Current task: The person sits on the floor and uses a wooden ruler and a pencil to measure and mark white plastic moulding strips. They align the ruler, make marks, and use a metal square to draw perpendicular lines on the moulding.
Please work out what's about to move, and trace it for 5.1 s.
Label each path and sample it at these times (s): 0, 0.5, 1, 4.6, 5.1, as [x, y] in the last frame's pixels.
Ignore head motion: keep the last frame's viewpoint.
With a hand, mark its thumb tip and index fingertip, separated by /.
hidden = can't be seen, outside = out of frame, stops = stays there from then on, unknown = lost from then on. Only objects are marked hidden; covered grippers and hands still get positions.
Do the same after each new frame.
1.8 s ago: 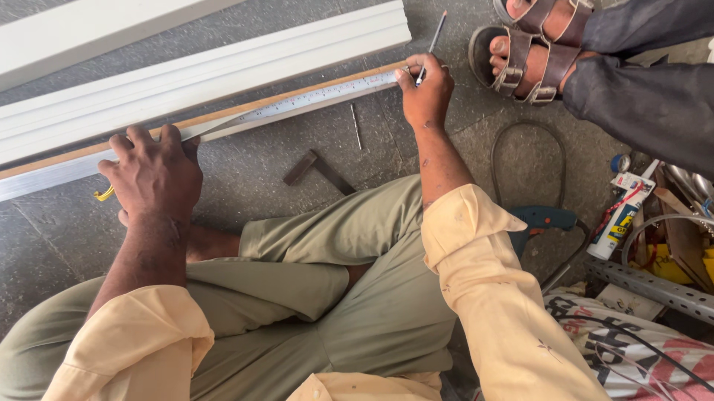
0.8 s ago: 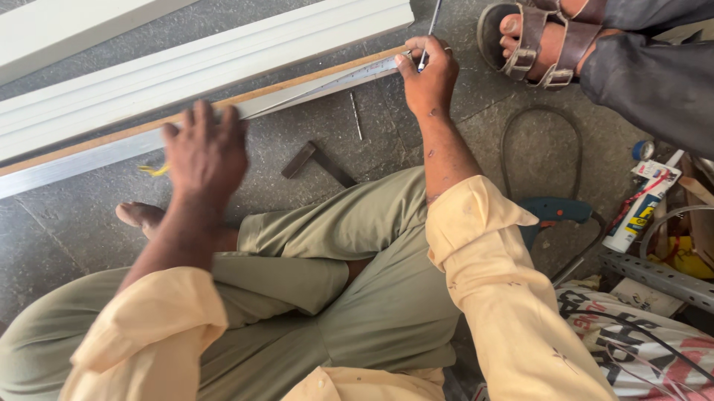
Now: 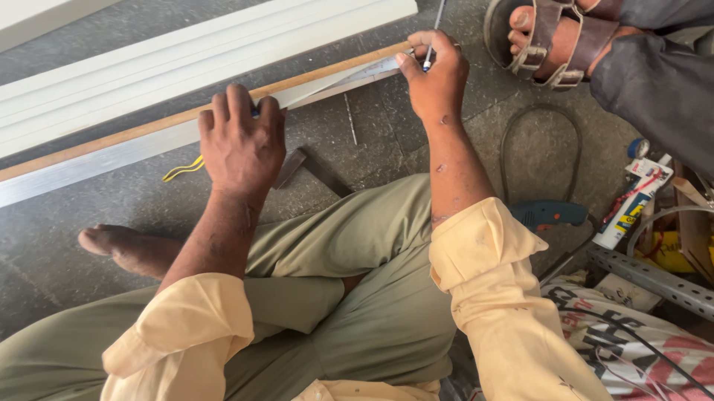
white and blue tape measure with yellow strap: [255, 114] [257, 110] [257, 108] [217, 160] [216, 189]
blue and white pencil: [435, 29] [497, 56] [336, 154] hidden hidden
left hand: [280, 111]/[266, 112] [271, 105]/[261, 115] [269, 110]/[264, 115] [261, 115]/[266, 119] unknown
right hand: [401, 58]/[413, 41] [501, 49]/[493, 50] [457, 67]/[423, 74] unknown

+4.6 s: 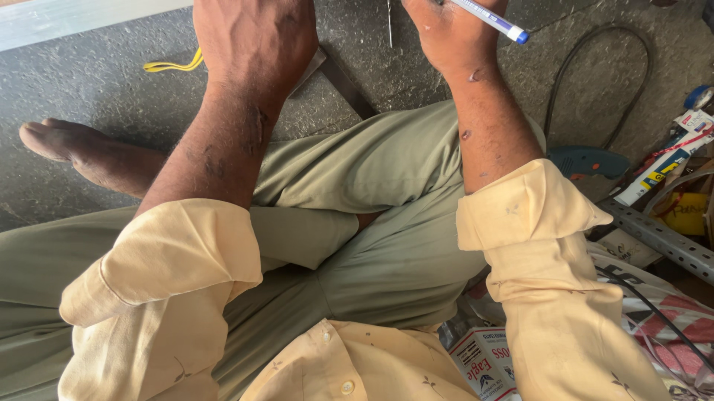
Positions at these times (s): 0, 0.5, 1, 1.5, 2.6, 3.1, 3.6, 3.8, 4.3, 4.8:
white and blue tape measure with yellow strap: [218, 39] [218, 84] [218, 121] [261, 96] stops
blue and white pencil: hidden hidden hidden [598, 5] outside outside outside outside outside outside
metal try square: [335, 74] [335, 74] [335, 74] [335, 74] [372, 8] outside outside outside outside outside

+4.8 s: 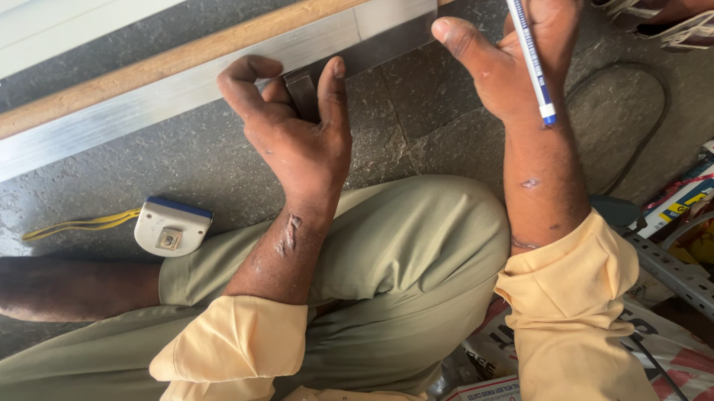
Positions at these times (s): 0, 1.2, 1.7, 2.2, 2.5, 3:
blue and white pencil: [531, 56] [538, 61] [562, 54] [596, 44] [522, 53] [504, 65]
metal try square: [348, 62] [355, 60] [353, 57] [360, 56] [356, 58] [324, 69]

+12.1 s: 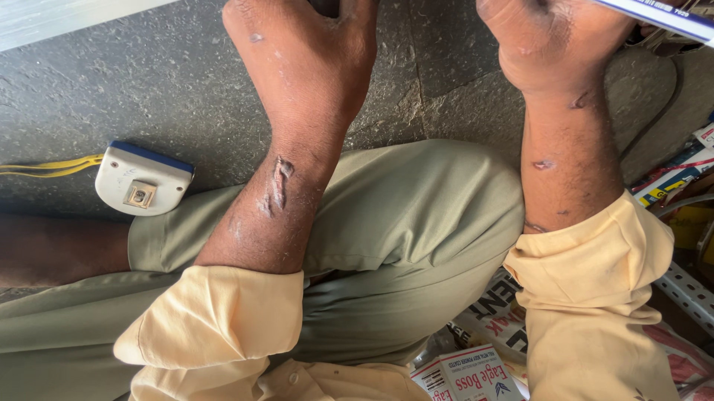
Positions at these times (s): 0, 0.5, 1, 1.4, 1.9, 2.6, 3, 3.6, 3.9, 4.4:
blue and white pencil: hidden hidden hidden outside outside [536, 371] [533, 367] [531, 367] [535, 369] [572, 358]
metal try square: [326, 7] [324, 10] [384, 26] [444, 279] [424, 304] [421, 286] [419, 285] [418, 282] [420, 284] [409, 294]
left hand: outside/[340, 14] outside/[336, 14] [363, 12]/[337, 43] [393, 267]/[372, 274] [409, 296]/[392, 293] [405, 275]/[386, 272] [403, 275]/[384, 273] [403, 270]/[385, 270] [404, 272]/[385, 270] [394, 276]/[377, 275]

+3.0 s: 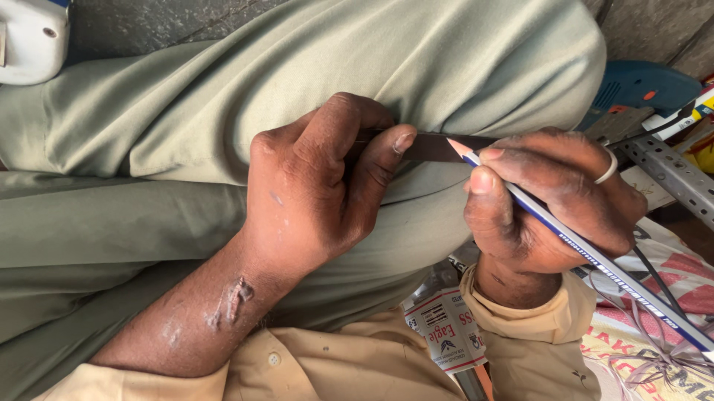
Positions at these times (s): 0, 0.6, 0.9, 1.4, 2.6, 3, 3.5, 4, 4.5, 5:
blue and white pencil: [582, 250] [580, 250] [585, 253] [638, 240] [566, 391] outside outside outside outside outside
metal try square: [430, 147] [429, 147] [431, 148] [415, 157] outside hidden outside outside outside outside
left hand: [408, 133]/[381, 132] [408, 130]/[383, 131] [410, 131]/[383, 130] [396, 126]/[371, 134] outside unknown
right hand: [480, 170]/[499, 148] [476, 171]/[495, 150] [477, 168]/[497, 152] [645, 207]/[665, 145] [521, 321]/[649, 260] unknown

